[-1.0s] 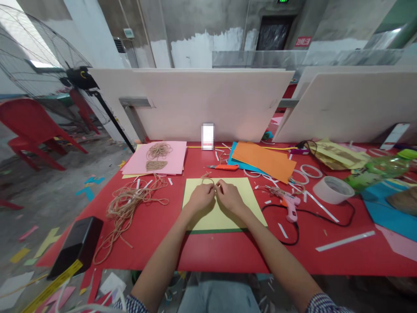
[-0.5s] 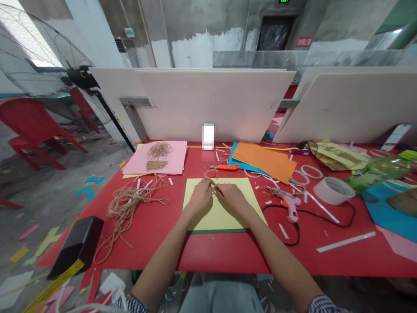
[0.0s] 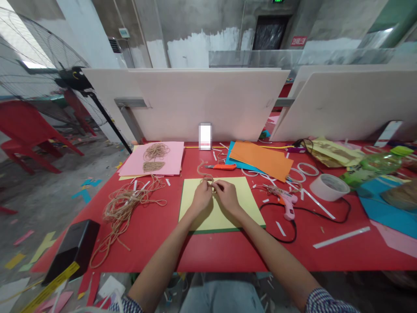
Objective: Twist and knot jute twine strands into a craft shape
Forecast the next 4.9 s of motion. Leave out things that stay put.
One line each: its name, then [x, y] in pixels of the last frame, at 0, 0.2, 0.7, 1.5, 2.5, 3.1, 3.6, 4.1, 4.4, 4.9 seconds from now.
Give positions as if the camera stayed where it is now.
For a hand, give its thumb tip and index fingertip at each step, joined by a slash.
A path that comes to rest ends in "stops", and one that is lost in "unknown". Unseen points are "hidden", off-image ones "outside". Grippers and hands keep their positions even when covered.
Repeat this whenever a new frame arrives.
short jute twine piece: [206, 176] [211, 179] [211, 177] [210, 179] [207, 180] [208, 178] [213, 178] [210, 177] [214, 178] [213, 178]
left hand: [209, 186]/[214, 181] [210, 186]/[212, 178] [203, 181]/[210, 179] [211, 184]/[210, 194] [211, 183]/[209, 192] [210, 181]/[208, 190] [211, 186]/[212, 191] [207, 185]/[213, 183] [212, 185]/[214, 191] [213, 189]/[212, 189]
right hand: [213, 183]/[210, 188] [213, 181]/[212, 187] [221, 178]/[220, 187] [212, 189]/[212, 193] [216, 184]/[216, 188] [212, 186]/[214, 181] [216, 185]/[216, 190] stops

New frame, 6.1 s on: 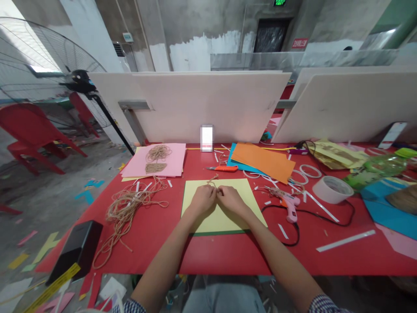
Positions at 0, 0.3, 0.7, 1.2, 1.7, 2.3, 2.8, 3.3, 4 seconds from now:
left hand: [214, 190]/[214, 199] [216, 188]/[212, 198] [216, 189]/[212, 197] [214, 183]/[209, 193] [210, 182]/[210, 190] [213, 189]/[214, 193] [211, 193]/[215, 193] [212, 193]/[215, 193] [212, 189]/[215, 189]
right hand: [218, 192]/[221, 198] [214, 195]/[220, 199] [216, 193]/[219, 198] [211, 191]/[212, 195] [217, 186]/[214, 183] [219, 187]/[216, 191] stops

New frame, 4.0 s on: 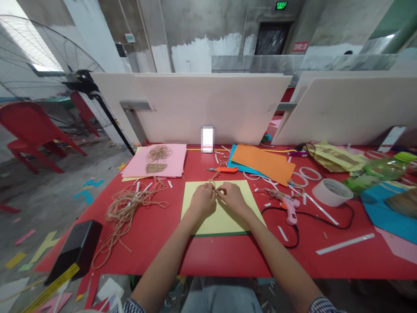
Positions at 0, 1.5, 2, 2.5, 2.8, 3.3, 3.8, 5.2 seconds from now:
short jute twine piece: [214, 182] [208, 179] [209, 183] [209, 181] [209, 182] [207, 181] [202, 180] [215, 181]

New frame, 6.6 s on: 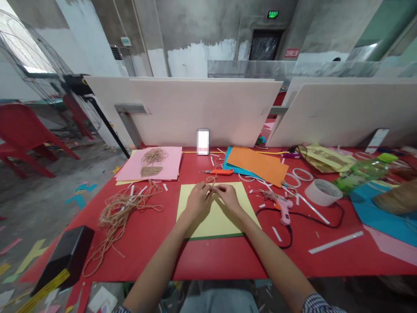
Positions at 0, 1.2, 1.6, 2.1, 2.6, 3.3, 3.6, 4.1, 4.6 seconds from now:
left hand: [211, 190]/[212, 192] [212, 187]/[208, 198] [211, 183]/[210, 195] [210, 189]/[209, 197] [209, 191]/[207, 198] [211, 181]/[207, 192] [208, 186]/[210, 194] stops
right hand: [212, 186]/[210, 191] [211, 190]/[212, 194] [208, 190]/[211, 196] [211, 191]/[213, 196] [214, 188]/[217, 194] [212, 186]/[211, 182] [213, 188]/[208, 189] [212, 188]/[210, 194] [214, 187]/[212, 191]

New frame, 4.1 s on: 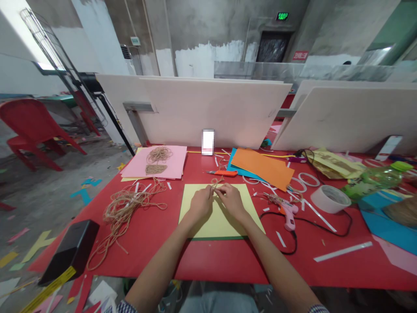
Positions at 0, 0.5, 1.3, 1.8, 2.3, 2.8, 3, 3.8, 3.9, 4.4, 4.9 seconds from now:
right hand: [216, 190]/[214, 195] [218, 189]/[216, 193] [216, 186]/[213, 190] [219, 185]/[218, 187] [216, 191]/[214, 192] [215, 187]/[216, 189] [218, 187]/[220, 193] [217, 188]/[212, 186] [216, 190]/[212, 189] [215, 191]/[213, 195] [218, 187]/[215, 188]

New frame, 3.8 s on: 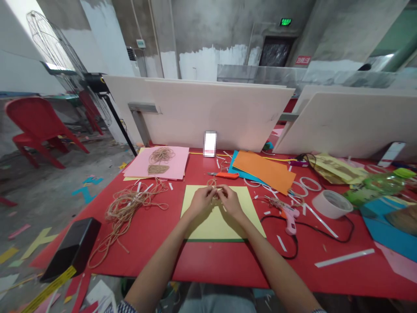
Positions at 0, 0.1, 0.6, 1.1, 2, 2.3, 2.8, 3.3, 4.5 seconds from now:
right hand: [218, 190]/[214, 188] [217, 192]/[213, 191] [216, 193]/[214, 197] [219, 189]/[216, 190] [221, 187]/[219, 190] [218, 190]/[214, 193] [218, 188]/[215, 190] [218, 189]/[214, 191] [216, 195]/[216, 194]

